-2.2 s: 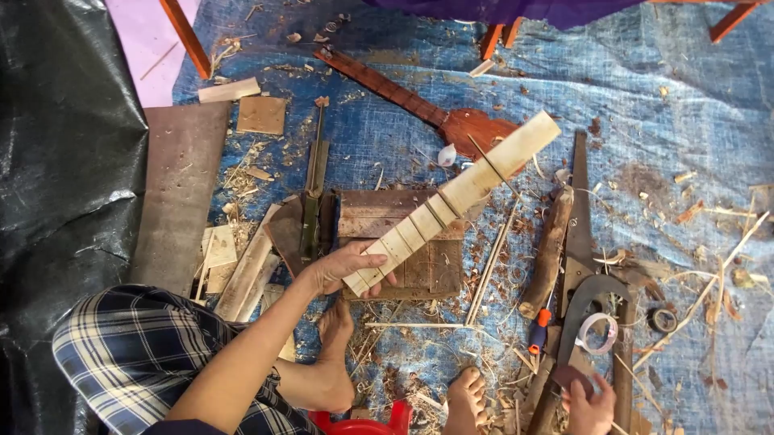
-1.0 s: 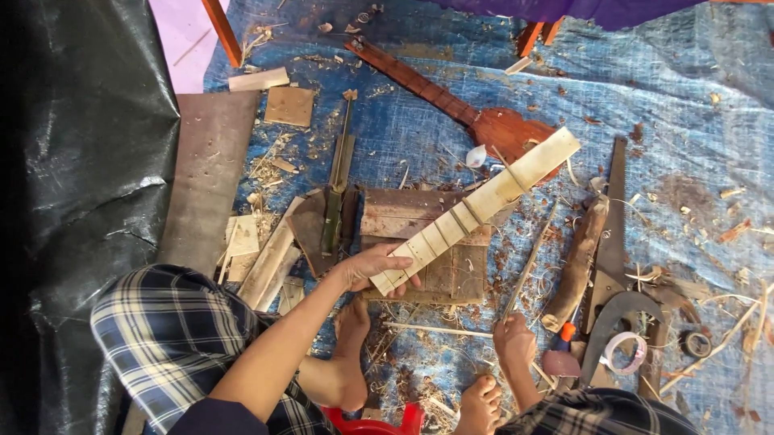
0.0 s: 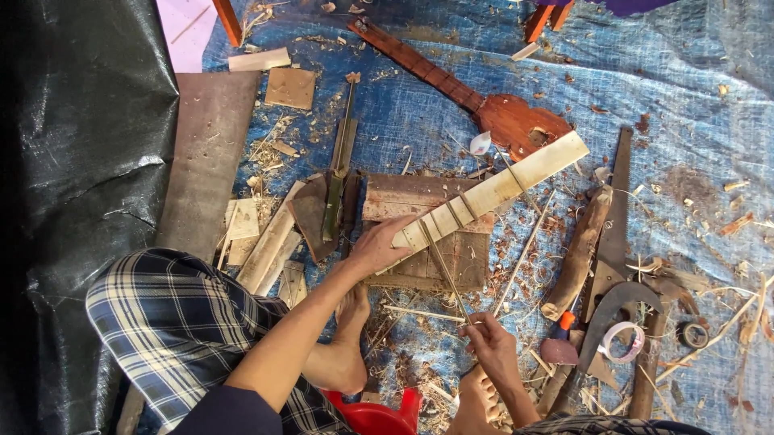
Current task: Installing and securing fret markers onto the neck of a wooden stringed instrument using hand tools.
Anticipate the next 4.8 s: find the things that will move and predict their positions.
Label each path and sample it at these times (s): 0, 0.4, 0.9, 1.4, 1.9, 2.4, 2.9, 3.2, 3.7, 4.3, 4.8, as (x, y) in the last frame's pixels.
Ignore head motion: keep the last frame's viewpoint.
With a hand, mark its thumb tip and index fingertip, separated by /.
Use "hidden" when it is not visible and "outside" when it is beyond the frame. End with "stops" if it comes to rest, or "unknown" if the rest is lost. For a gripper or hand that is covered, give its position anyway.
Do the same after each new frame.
pale wooden fretboard: (481, 199) (483, 201) (483, 201) (484, 201) (480, 200) (379, 123) (325, 167) (321, 173) stops
thin bamboo stick: (445, 273) (442, 270) (441, 269) (442, 270) (468, 270) (517, 262) (510, 265) (524, 262) (488, 220) (422, 195) (415, 189)
curved billhook knife: (596, 329) (596, 329) (596, 329) (596, 329) (596, 329) (596, 329) (596, 329) (596, 329) (596, 329) (596, 329) (531, 299)
left hand: (408, 252)/(416, 213) (407, 254)/(415, 216) (410, 255)/(414, 219) (415, 263)/(415, 217) (415, 264)/(414, 213) (367, 206)/(351, 187) (336, 234)/(316, 222) (400, 226)/(399, 213) (479, 229)/(489, 234) (406, 201)/(413, 196) (404, 193)/(408, 194)
right hand: (468, 330)/(465, 321) (466, 320)/(457, 325) (468, 319)/(465, 325) (468, 318)/(460, 321) (482, 316)/(470, 318) (515, 322)/(502, 317) (519, 323)/(506, 329) (525, 322)/(513, 329) (526, 356)/(521, 360) (489, 376)/(498, 386) (523, 366)/(539, 347)

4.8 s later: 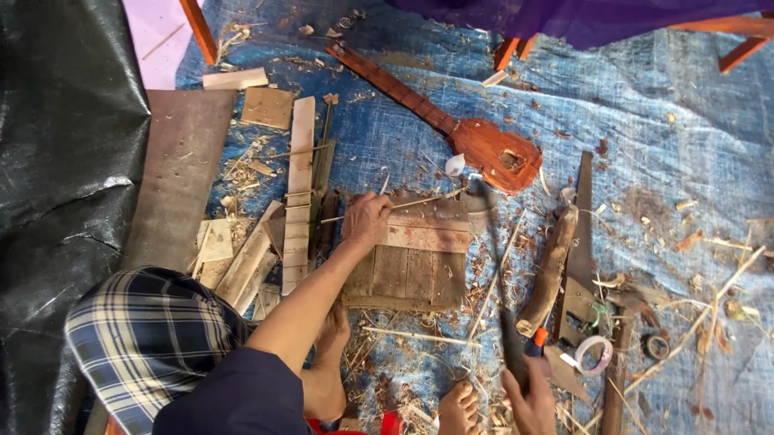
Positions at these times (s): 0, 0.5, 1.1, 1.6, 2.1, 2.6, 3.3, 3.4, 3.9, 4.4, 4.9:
thin bamboo stick: (397, 205) (396, 207) (395, 204) (396, 190) (398, 203) (398, 202) (399, 209) (398, 211) (399, 212) (398, 213) (430, 239)
curved billhook knife: (507, 308) (462, 269) (482, 282) (476, 256) (465, 258) (464, 255) (465, 258) (466, 259) (465, 258) (465, 261) (560, 309)
left hand: (384, 208)/(387, 209) (385, 208)/(387, 210) (383, 208)/(389, 209) (391, 193)/(396, 192) (380, 203)/(386, 202) (384, 207)/(379, 204) (376, 206)/(378, 215) (380, 208)/(380, 216) (381, 211)/(382, 219) (387, 205)/(380, 229) (445, 240)/(450, 249)
right hand: (503, 375)/(517, 355) (474, 327)/(485, 293) (487, 315)/(501, 276) (485, 319)/(496, 284) (476, 312)/(486, 279) (475, 314)/(485, 279) (478, 315)/(487, 280) (479, 313)/(488, 280) (476, 311)/(485, 277) (475, 310)/(484, 276) (530, 384)/(552, 373)

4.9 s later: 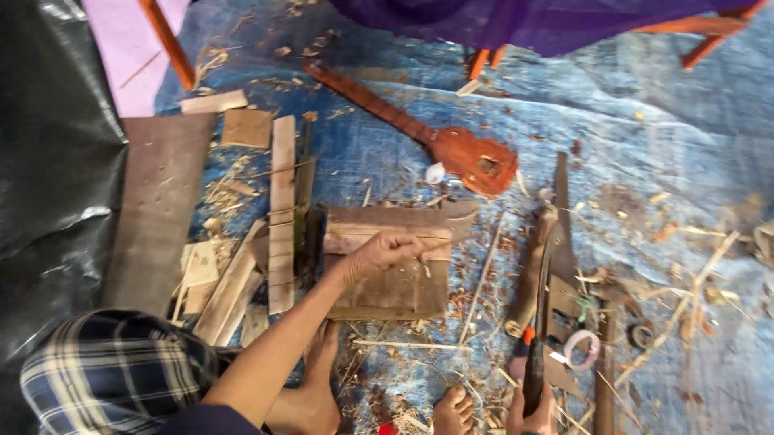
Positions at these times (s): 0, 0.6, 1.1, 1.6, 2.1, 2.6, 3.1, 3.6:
thin bamboo stick: (405, 251) (537, 306) (561, 316) (498, 297) (470, 297) (445, 299) (462, 345) (372, 358)
curved billhook knife: (541, 314) (576, 339) (576, 339) (549, 311) (545, 315) (565, 323) (611, 340) (500, 332)
left hand: (419, 252)/(425, 260) (504, 312)/(510, 327) (534, 318)/(540, 328) (495, 309)/(519, 292) (472, 307)/(489, 278) (444, 307)/(473, 273) (469, 351)/(496, 334) (489, 376)/(531, 356)
right hand: (518, 392)/(539, 380) (647, 332)/(637, 283) (723, 267)/(700, 279) (521, 349)/(552, 325) (528, 360)/(553, 347) unknown

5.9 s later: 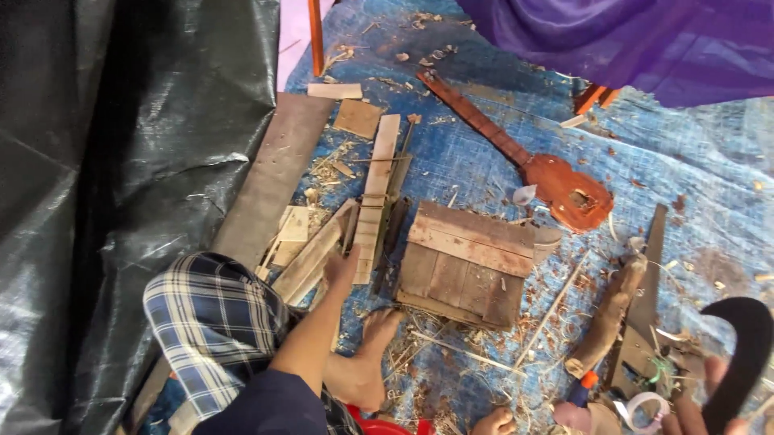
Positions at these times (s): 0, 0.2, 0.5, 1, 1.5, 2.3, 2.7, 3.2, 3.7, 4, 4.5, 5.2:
pale wooden fretboard: (376, 198) (374, 196) (458, 198) (488, 242) stops
thin bamboo stick: (350, 230) (341, 234) (415, 233) (448, 283) (428, 274) (424, 270) stops
curved billhook knife: hidden (734, 363) (742, 378) (716, 388) (696, 383) (632, 375) stops
left hand: (357, 241)/(345, 253) (350, 242)/(351, 253) (412, 262)/(414, 272) (444, 301)/(436, 307) (418, 271)/(428, 275) (442, 279)/(438, 279) (441, 278)/(441, 280) (447, 279)/(443, 280) stops

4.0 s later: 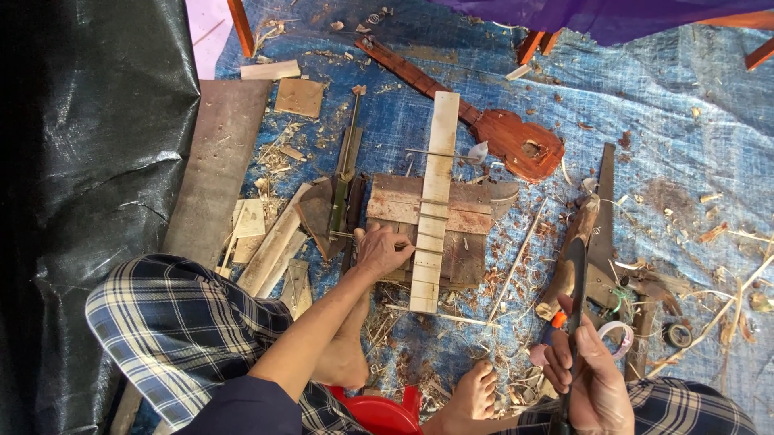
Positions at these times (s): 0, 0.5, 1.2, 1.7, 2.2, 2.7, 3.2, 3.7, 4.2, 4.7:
thin bamboo stick: (387, 243) (387, 242) (389, 240) (387, 240) (438, 233) (499, 282) (492, 282) (490, 290) (490, 288) (487, 295)
curved billhook knife: (577, 308) (580, 309) (582, 307) (578, 310) (555, 305) (527, 300) (522, 294) (527, 289) stops
left hand: (410, 246)/(408, 247) (410, 245)/(407, 247) (411, 243)/(406, 248) (411, 244)/(406, 248) (458, 239)/(458, 247) (533, 291)/(539, 288) (528, 291)/(531, 292) (528, 298)/(535, 298) (532, 296)/(540, 285) (530, 306)/(530, 287)
right hand: (584, 328)/(558, 297) (586, 332)/(562, 299) (587, 331)/(562, 298) (582, 327)/(559, 293) (547, 333)/(541, 287) (522, 334)/(534, 274) (514, 338)/(527, 277) (516, 339)/(530, 289) (519, 343)/(535, 277) (518, 340)/(527, 288)

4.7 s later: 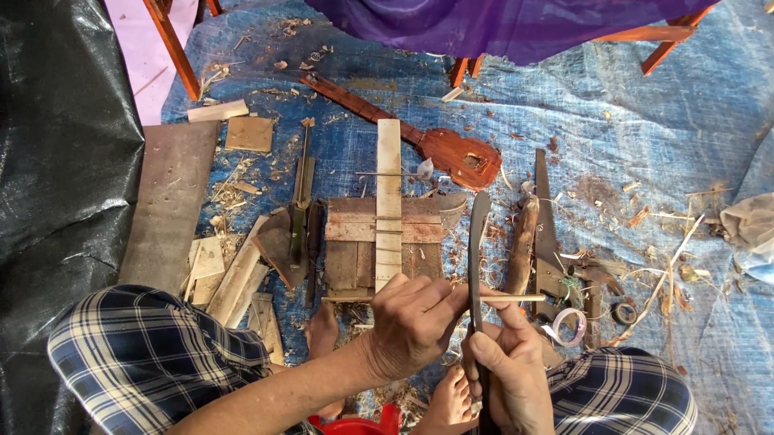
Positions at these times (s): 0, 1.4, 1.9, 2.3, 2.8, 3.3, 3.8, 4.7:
thin bamboo stick: (435, 298) (437, 307) (437, 307) (437, 306) (431, 303) (439, 312) (435, 308) (435, 318)
left hand: (472, 302)/(471, 286) (462, 313)/(468, 316) (471, 312)/(474, 323) (463, 311)/(477, 314) (458, 299)/(459, 299) (456, 318)/(462, 329) (446, 313)/(459, 320) (446, 318)/(449, 321)
right hand: (470, 337)/(474, 290) (470, 331)/(485, 305) (472, 334)/(483, 303) (473, 336)/(481, 298) (480, 322)/(481, 297) (471, 338)/(478, 305) (475, 333)/(479, 306) (478, 340)/(487, 316)

